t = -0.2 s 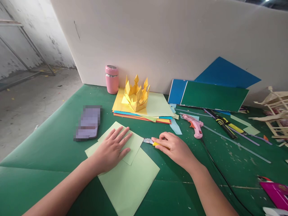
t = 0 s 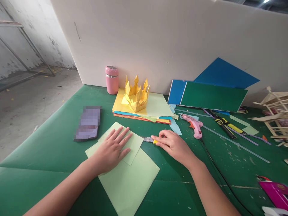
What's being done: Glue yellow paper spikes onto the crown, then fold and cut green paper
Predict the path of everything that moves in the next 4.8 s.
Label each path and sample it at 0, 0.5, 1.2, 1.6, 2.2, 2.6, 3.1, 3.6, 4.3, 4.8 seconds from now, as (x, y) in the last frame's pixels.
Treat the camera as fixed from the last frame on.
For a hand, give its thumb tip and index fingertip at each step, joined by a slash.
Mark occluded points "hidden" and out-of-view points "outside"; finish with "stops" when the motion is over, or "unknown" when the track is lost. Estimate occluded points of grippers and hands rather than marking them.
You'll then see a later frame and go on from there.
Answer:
yellow utility knife: (157, 143) (152, 138) (140, 131) (134, 128) (150, 128) (154, 129) stops
small folded green paper: (124, 141) (124, 141) (124, 141) (124, 141) (124, 141) (124, 141) (123, 141) (121, 139) (118, 140) (117, 144)
light green paper sheet: (125, 175) (125, 175) (125, 175) (125, 175) (125, 175) (125, 175) (125, 174) (129, 173) (166, 152) (173, 133)
light green paper sheet: hidden hidden hidden hidden hidden hidden hidden hidden (181, 184) (156, 133)
right hand: (156, 141)/(150, 137) (151, 138)/(145, 134) (138, 130)/(134, 127) (132, 128)/(129, 124) (148, 130)/(146, 124) (136, 143)/(133, 130) (139, 167)/(140, 134) (149, 161)/(141, 141) (179, 146)/(174, 128) (185, 134)/(193, 122)

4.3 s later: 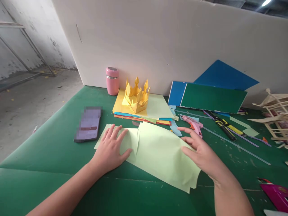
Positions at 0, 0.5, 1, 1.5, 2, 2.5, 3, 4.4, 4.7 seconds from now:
small folded green paper: (118, 141) (118, 145) (106, 136) stops
light green paper sheet: (166, 153) (174, 135) (176, 124) (143, 148) (136, 147) (141, 140) (140, 140) (146, 134) (131, 150)
light green paper sheet: (182, 186) (157, 134) (165, 135) stops
left hand: (129, 147)/(127, 131) (131, 148)/(130, 136) (132, 142)/(131, 136) (120, 128)/(125, 124) (127, 138)/(128, 123) (132, 152)/(134, 132) (123, 160)/(134, 136) unknown
right hand: (179, 147)/(175, 129) (186, 135)/(194, 123) (191, 133)/(183, 122) (162, 148)/(159, 141) (154, 151)/(139, 154) (157, 153)/(142, 152) (159, 156)/(142, 155) (164, 152)/(146, 150) (151, 161)/(136, 160)

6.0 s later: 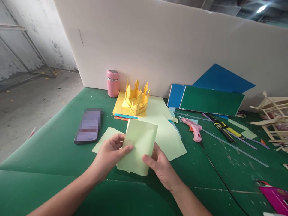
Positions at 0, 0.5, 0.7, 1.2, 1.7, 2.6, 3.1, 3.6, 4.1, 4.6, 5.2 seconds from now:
light green paper sheet: (138, 146) (138, 148) (138, 148) (137, 149) (137, 149) (127, 149) stops
left hand: (137, 145)/(129, 142) (134, 139)/(133, 140) (134, 140)/(134, 141) (135, 141)/(134, 140) (135, 142)/(134, 142) (123, 141)/(124, 143) (123, 143)/(125, 145) (122, 143)/(126, 147) stops
right hand: (144, 154)/(140, 139) (138, 154)/(138, 144) (139, 154)/(138, 144) (138, 154)/(138, 144) (138, 153)/(138, 144) (137, 157)/(138, 141) (132, 162)/(123, 155) (138, 155)/(132, 159) (139, 162)/(139, 163) (136, 167)/(137, 153) (141, 153)/(143, 142)

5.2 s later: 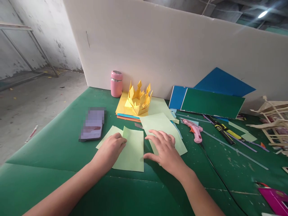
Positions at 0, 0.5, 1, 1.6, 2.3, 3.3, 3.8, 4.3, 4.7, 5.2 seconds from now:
yellow utility knife: hidden (154, 132) (154, 131) (163, 164) (162, 161) (160, 165) (160, 166) (163, 168) stops
light green paper sheet: (130, 150) (130, 150) (131, 147) (125, 140) (126, 142) (121, 143) (122, 144) (123, 143) (126, 147) (126, 146)
light green paper sheet: (163, 133) (167, 125) (169, 118) stops
left hand: (125, 142)/(127, 146) (124, 142)/(126, 148) (124, 140)/(126, 142) (117, 132)/(118, 138) (120, 135)/(114, 147) (135, 151)/(141, 145) (135, 151)/(142, 146) (128, 147)/(137, 143) (124, 161)/(131, 140) (121, 169)/(131, 143)
right hand: (144, 152)/(145, 141) (163, 136)/(152, 131) (157, 135)/(154, 130) (170, 169)/(158, 160) (167, 166)/(153, 155) (160, 168)/(150, 158) (161, 169)/(150, 158) (128, 180)/(121, 168) (128, 182)/(120, 170) (128, 182)/(118, 170)

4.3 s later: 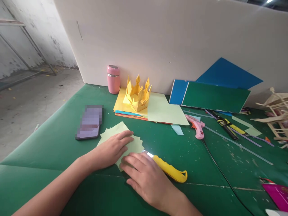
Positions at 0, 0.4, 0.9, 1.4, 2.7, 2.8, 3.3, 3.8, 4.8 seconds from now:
left hand: (126, 146)/(135, 141) (122, 160)/(129, 137) (119, 168)/(130, 141) (119, 166)/(130, 142) (115, 157)/(128, 143) (114, 157)/(128, 143) (116, 161)/(127, 143) stops
right hand: (126, 179)/(118, 167) (125, 182)/(118, 169) (126, 181)/(115, 169) (126, 181)/(117, 170) (126, 181)/(117, 169) (126, 181)/(118, 170) (128, 172)/(121, 165) (138, 154)/(130, 151) (133, 135)/(127, 132)

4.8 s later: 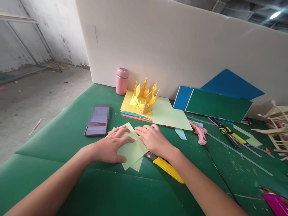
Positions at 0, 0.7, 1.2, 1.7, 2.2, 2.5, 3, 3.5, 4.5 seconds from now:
yellow utility knife: (164, 166) (164, 166) (164, 166) (166, 161) (166, 164) (166, 166) (166, 167) (173, 161) (174, 165)
left hand: (123, 159)/(133, 142) (123, 159)/(134, 142) (123, 158)/(134, 142) (133, 145)/(134, 143) (133, 144)/(134, 143) (132, 144)/(136, 142) (132, 144)/(139, 140) (133, 145)/(138, 137) (134, 145)/(138, 136)
right hand: (139, 135)/(133, 132) (139, 136)/(133, 130) (152, 147)/(144, 133) (161, 163)/(158, 159) (160, 166)/(153, 157) (160, 168)/(154, 160) (159, 167)/(155, 162) (169, 162)/(163, 156) (171, 170)/(161, 161)

